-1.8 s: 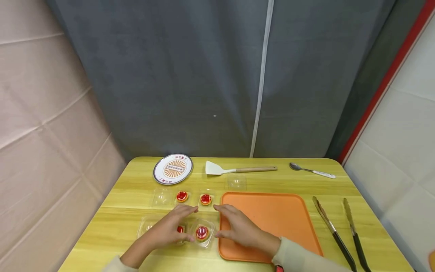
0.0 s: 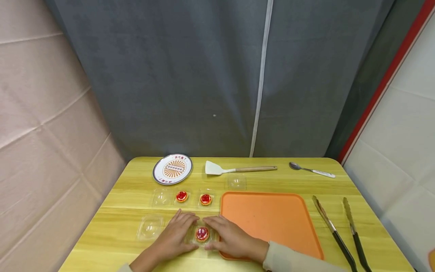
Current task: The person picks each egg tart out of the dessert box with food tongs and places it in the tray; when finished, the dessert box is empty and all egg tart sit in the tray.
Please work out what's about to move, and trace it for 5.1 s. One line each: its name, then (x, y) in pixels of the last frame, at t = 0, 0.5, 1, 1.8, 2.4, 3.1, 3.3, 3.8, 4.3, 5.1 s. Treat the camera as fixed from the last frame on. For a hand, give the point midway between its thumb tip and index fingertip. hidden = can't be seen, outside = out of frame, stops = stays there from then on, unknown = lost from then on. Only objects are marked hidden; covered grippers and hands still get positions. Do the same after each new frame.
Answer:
clear plastic dome lid: (202, 233) (202, 229) (203, 217) (220, 207) (249, 191) (271, 181) stops
left hand: (198, 235) (197, 235) (202, 219) (217, 204) (246, 189) (267, 180) (268, 180) (268, 180) (267, 176) (253, 175)
right hand: (202, 235) (203, 230) (207, 214) (226, 200) (253, 190) (275, 179) (276, 180) (276, 180) (279, 180) (292, 187)

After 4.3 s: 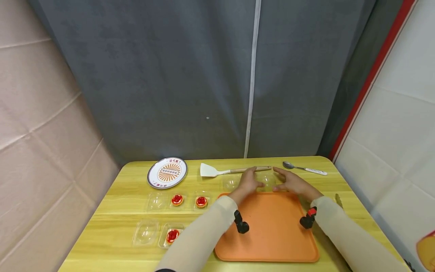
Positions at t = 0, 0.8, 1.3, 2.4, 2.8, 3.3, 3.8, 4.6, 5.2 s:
metal food tongs with black handles: (333, 228) (333, 228) (333, 228) (333, 228) (340, 230) (339, 226) (333, 221) (254, 193) (216, 191)
left hand: (262, 176) (247, 175) (205, 185) (174, 199) stops
right hand: (273, 179) (286, 185) (303, 195) (349, 221) (345, 228) (343, 230) (337, 223) (248, 196) (206, 193)

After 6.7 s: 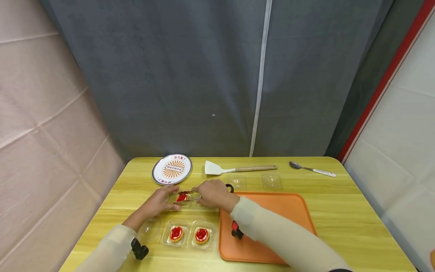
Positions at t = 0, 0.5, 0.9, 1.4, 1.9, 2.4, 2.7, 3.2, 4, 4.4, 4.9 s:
metal food tongs with black handles: (203, 194) (203, 194) (202, 193) (202, 193) (208, 193) (225, 194) (239, 196) (262, 202) (265, 206) (265, 206) (249, 198)
egg tart with red topping: (182, 198) (182, 198) (183, 198) (182, 196) (185, 193) (200, 193) (214, 195) (235, 198) (236, 204) stops
right hand: (193, 199) (193, 198) (192, 199) (192, 198) (198, 196) (215, 197) (230, 200) (250, 204) (255, 208) (255, 208) (239, 200)

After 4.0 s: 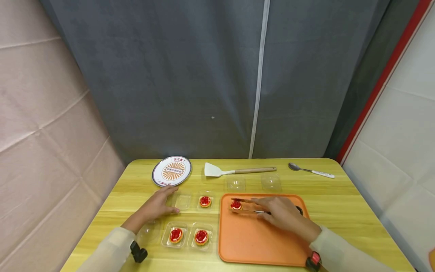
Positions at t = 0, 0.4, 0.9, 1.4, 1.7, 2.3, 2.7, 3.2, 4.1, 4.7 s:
metal food tongs with black handles: (264, 207) (265, 207) (249, 199) (232, 196) (228, 196) (225, 195) (227, 194) (241, 194) (269, 201) (281, 206)
egg tart with red topping: (205, 202) (205, 202) (205, 202) (205, 202) (205, 202) (205, 198) (205, 196) (215, 194) (241, 196) (252, 200)
left hand: (178, 201) (180, 198) (198, 198) (201, 202) stops
right hand: (254, 209) (254, 210) (238, 201) (222, 199) (219, 201) (216, 200) (217, 199) (230, 198) (258, 203) (270, 207)

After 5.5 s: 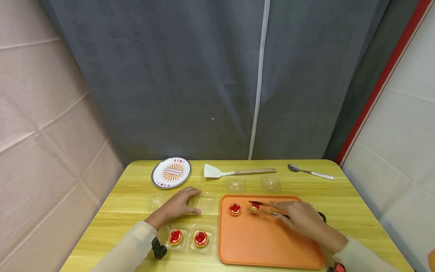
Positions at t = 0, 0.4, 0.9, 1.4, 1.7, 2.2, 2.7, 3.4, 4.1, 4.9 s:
metal food tongs with black handles: (283, 211) (284, 215) (282, 216) (274, 214) (262, 212) (234, 217) (216, 225) (205, 228) (201, 229) (201, 229)
left hand: (201, 204) (201, 204) (200, 204) (195, 202) (181, 211) (170, 230) (171, 235) stops
right hand: (274, 213) (273, 217) (271, 217) (262, 215) (248, 215) (218, 221) (198, 230) (189, 235) (186, 237) (185, 237)

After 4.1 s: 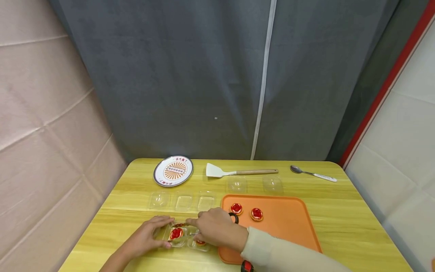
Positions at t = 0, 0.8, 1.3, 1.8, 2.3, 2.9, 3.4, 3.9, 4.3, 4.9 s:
metal food tongs with black handles: (203, 228) (202, 228) (202, 226) (205, 223) (218, 222) (244, 223) (260, 224) (262, 226) (258, 227) (244, 229)
egg tart with red topping: (176, 233) (176, 233) (177, 231) (178, 228) (190, 226) (213, 222) (228, 227) stops
right hand: (187, 235) (186, 236) (187, 234) (190, 231) (203, 228) (228, 227) (243, 228) (245, 230) (242, 231) (227, 235)

